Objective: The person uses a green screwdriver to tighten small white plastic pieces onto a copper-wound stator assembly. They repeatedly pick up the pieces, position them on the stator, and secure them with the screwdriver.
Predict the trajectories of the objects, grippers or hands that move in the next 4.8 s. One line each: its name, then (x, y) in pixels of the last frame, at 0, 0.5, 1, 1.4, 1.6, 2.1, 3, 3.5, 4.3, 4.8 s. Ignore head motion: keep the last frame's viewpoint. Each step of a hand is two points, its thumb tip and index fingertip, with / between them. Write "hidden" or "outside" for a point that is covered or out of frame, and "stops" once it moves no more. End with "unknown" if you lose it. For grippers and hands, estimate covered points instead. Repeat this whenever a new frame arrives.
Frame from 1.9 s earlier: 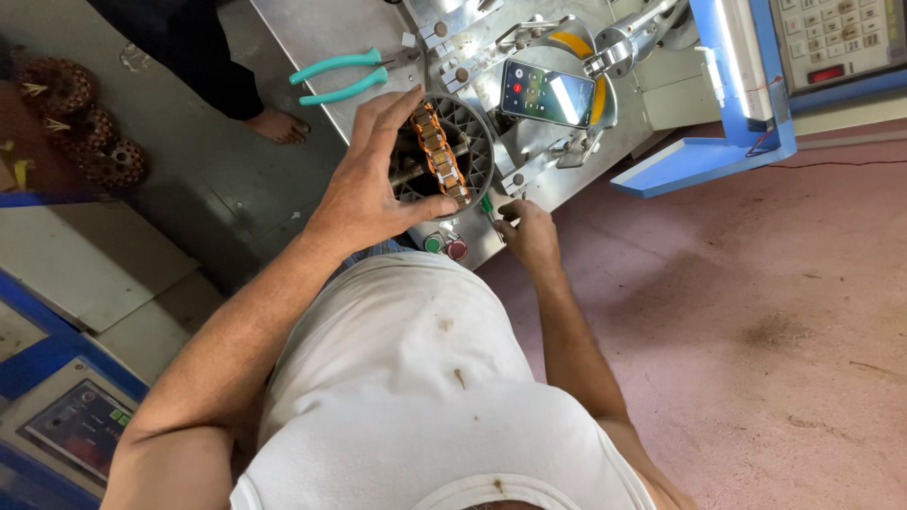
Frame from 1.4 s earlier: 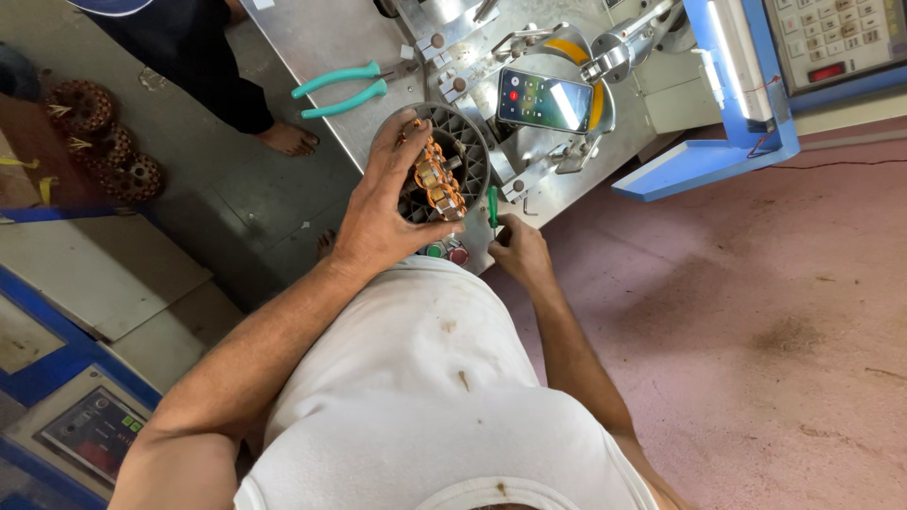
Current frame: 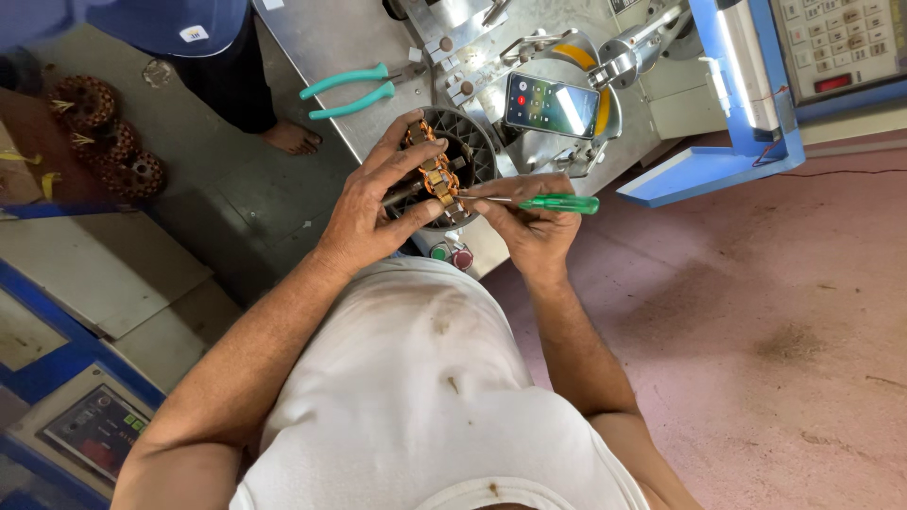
copper-wound stator with shaft: (435, 171) (434, 172) (434, 173) (431, 175) (431, 181) (436, 178) (440, 176) (442, 174) (453, 167) (449, 167)
green-handled screwdriver: (530, 203) (523, 196) (516, 217) (506, 202) (497, 199) (498, 164) (527, 186) (530, 191) (504, 215) (504, 215)
left hand: (446, 214)/(440, 147) (442, 213)/(439, 150) (448, 229)/(415, 165) (456, 233)/(426, 203) (456, 235)/(417, 218) (456, 228)/(413, 223) (457, 226)/(413, 219) (457, 221)/(420, 208) (421, 194)/(405, 168) (417, 201)/(407, 187)
right hand: (480, 201)/(515, 190) (467, 200)/(497, 202) (479, 209)/(506, 201) (470, 200)/(502, 180) (461, 200)/(493, 176) (465, 187)/(501, 147) (479, 190)/(512, 170) (481, 194)/(510, 177) (478, 221)/(486, 210) (491, 207)/(496, 202)

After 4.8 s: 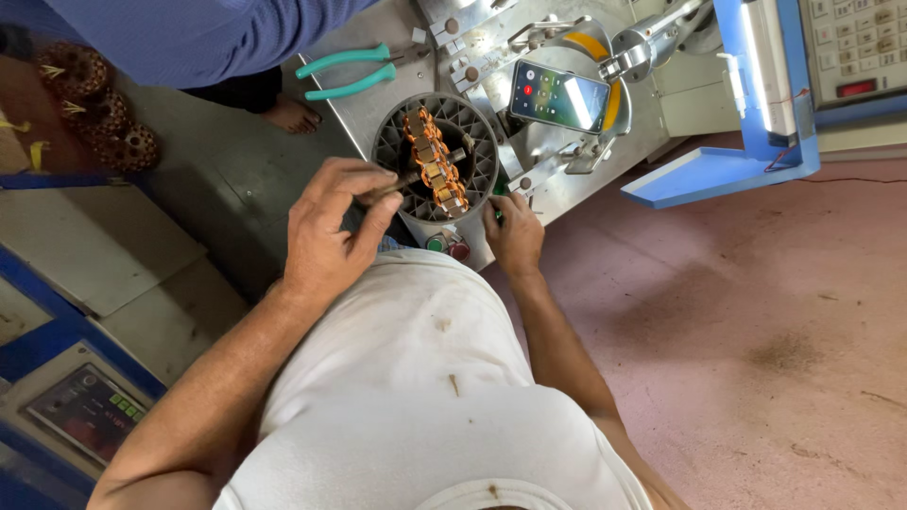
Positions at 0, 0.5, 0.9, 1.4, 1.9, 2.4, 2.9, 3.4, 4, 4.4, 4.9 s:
green-handled screwdriver: (500, 195) (500, 195) (500, 195) (500, 195) (500, 195) (500, 195) (500, 195) (500, 195) (500, 195) (500, 195) (496, 225)
small white plastic piece: hidden (465, 250) (447, 260) (463, 199) (463, 193) (455, 197) (456, 195) (455, 200) (450, 204) hidden hidden
left hand: (398, 197)/(388, 182) (459, 263)/(454, 248) (441, 271)/(433, 261) (438, 211)/(433, 144) (439, 210)/(433, 142) (436, 211)/(438, 150) (440, 214)/(440, 152) (439, 221)/(421, 196) (431, 210)/(422, 198) (452, 233)/(410, 109) (453, 236)/(429, 118)
right hand: (484, 202)/(489, 196) (471, 248)/(469, 241) (454, 262)/(457, 254) (470, 210)/(477, 198) (467, 202)/(477, 198) (466, 207)/(467, 202) (466, 203)/(466, 192) (465, 201)/(468, 188) (459, 197)/(465, 186) (516, 221)/(518, 215) (497, 236)/(505, 214)

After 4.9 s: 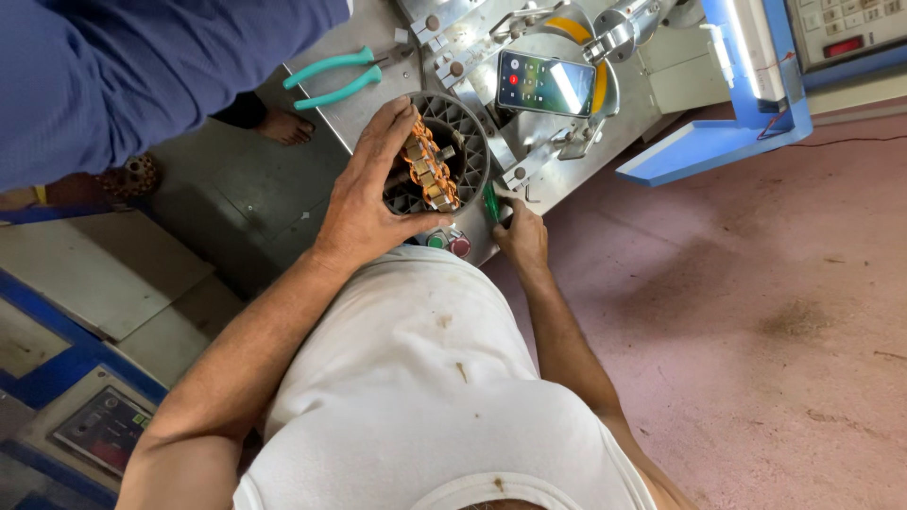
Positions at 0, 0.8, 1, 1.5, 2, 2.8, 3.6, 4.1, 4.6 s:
green-handled screwdriver: (493, 214) (499, 238) (499, 238) (518, 209) (506, 222) (480, 227) (477, 208) (503, 206) (511, 198)
left hand: (447, 226)/(411, 110) (433, 206)/(425, 124) (435, 206)/(429, 128) (434, 207)/(427, 131) (434, 209)/(426, 130) (448, 226)/(415, 208) (449, 221)/(408, 211) (428, 219)/(411, 179) (422, 199)/(400, 165)
right hand: (497, 225)/(503, 202) (467, 212)/(504, 216) (463, 205)/(497, 206) (474, 194)/(517, 185) (466, 199)/(502, 197) (456, 191)/(493, 188) (454, 182)/(487, 168) (505, 229)/(508, 201) (488, 217)/(488, 206)

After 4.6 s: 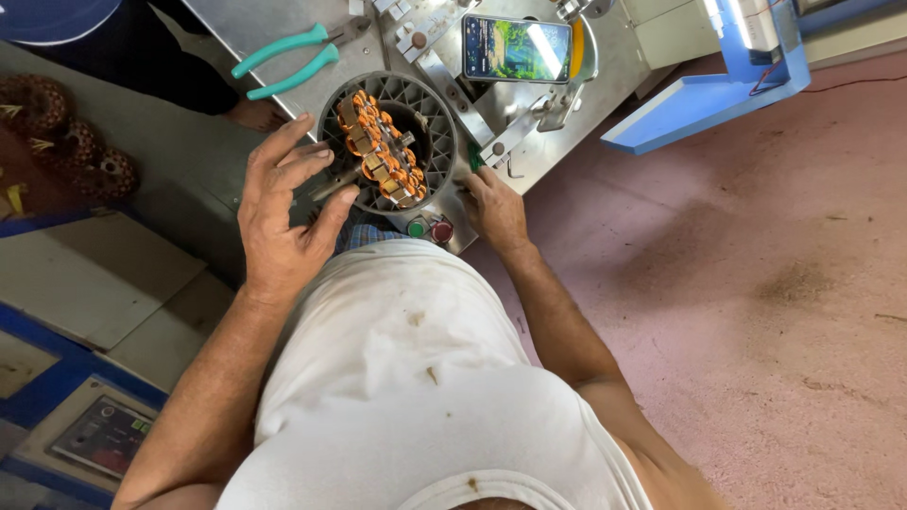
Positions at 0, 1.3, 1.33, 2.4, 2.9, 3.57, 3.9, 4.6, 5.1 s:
small white plastic piece: hidden hidden hidden (427, 235) (418, 236) (412, 166) (412, 165) (402, 174) (404, 171)
left hand: (362, 188)/(327, 153) (342, 190)/(320, 160) (342, 191)/(320, 161) (416, 246)/(411, 235) (408, 248)/(398, 239) (396, 188)/(373, 112) (393, 188)/(372, 116) (384, 189)/(377, 128) (385, 193)/(369, 127)
right hand: (463, 194)/(461, 183) (450, 201)/(451, 180) (451, 201)/(452, 181) (433, 241)/(439, 222) (421, 242)/(427, 228) (418, 177)/(424, 164) (421, 178)/(425, 171) (414, 183)/(407, 179) (415, 183)/(413, 174)

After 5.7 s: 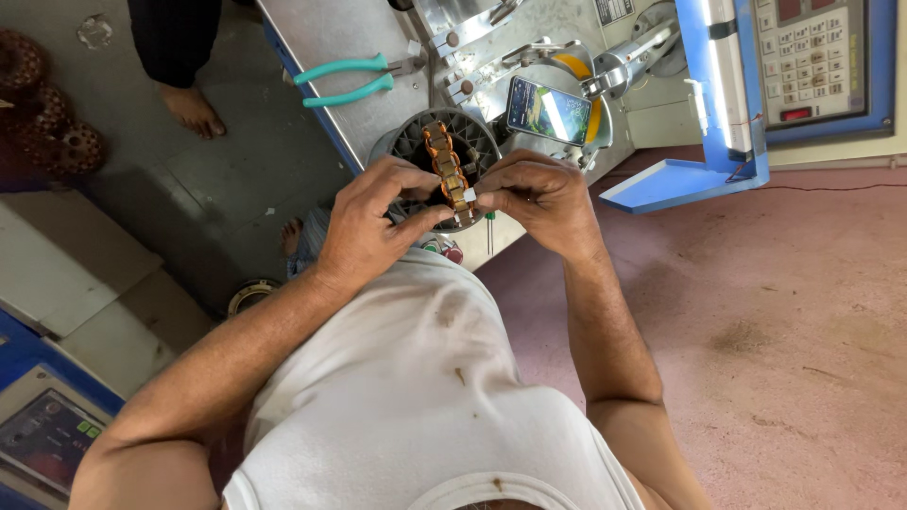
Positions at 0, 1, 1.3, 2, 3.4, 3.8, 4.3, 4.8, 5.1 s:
left hand: (448, 216)/(432, 183) (444, 212)/(434, 196) (443, 212)/(431, 197) (444, 210)/(432, 197) (434, 206)/(429, 193) (438, 194)/(425, 179) (417, 186)/(412, 148) (453, 237)/(443, 115) (466, 223)/(450, 118)
right hand: (477, 199)/(481, 185) (469, 198)/(470, 180) (468, 199)/(471, 171) (466, 198)/(473, 184) (457, 198)/(461, 191) (459, 186)/(467, 169) (500, 224)/(503, 220) (483, 239)/(492, 226) (493, 244)/(503, 228)

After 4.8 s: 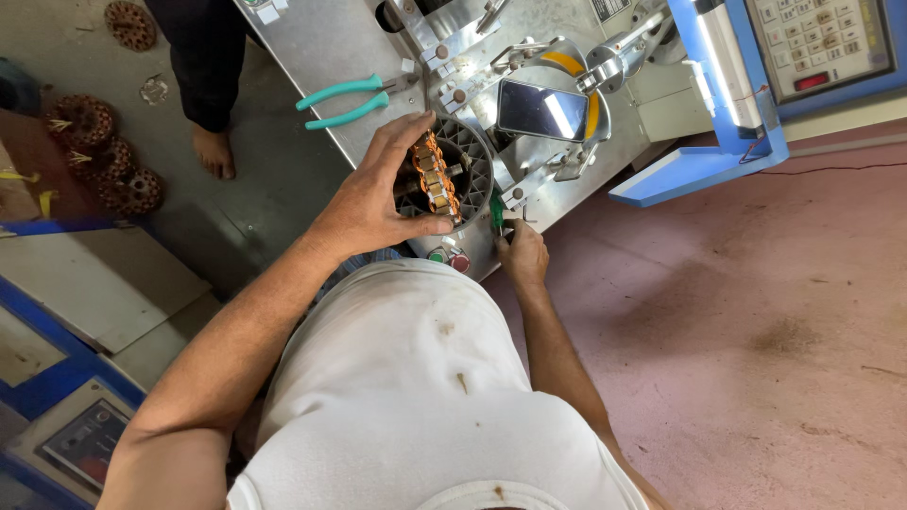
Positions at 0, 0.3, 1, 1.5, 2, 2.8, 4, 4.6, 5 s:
copper-wound stator with shaft: (434, 176) (441, 172) (459, 177) (461, 180) (467, 180) (457, 179) (443, 172) stops
green-handled screwdriver: (497, 225) (516, 222) (573, 209) (563, 217) (561, 210) (569, 198) (509, 203) (528, 189) (525, 189)
left hand: (449, 238)/(429, 116) (459, 223)/(436, 119) (462, 208)/(460, 120) (457, 211)/(464, 148) (453, 217)/(462, 155) (449, 204)/(454, 147) (450, 200)/(455, 136) (450, 204)/(448, 138) (453, 200)/(459, 144)
right hand: (499, 240)/(508, 226) (503, 244)/(514, 227) (500, 205)/(543, 197) (484, 210)/(526, 205) (480, 217)/(520, 204) (486, 208)/(526, 193) (469, 201)/(499, 193) (486, 198)/(521, 190) (487, 196)/(521, 188)

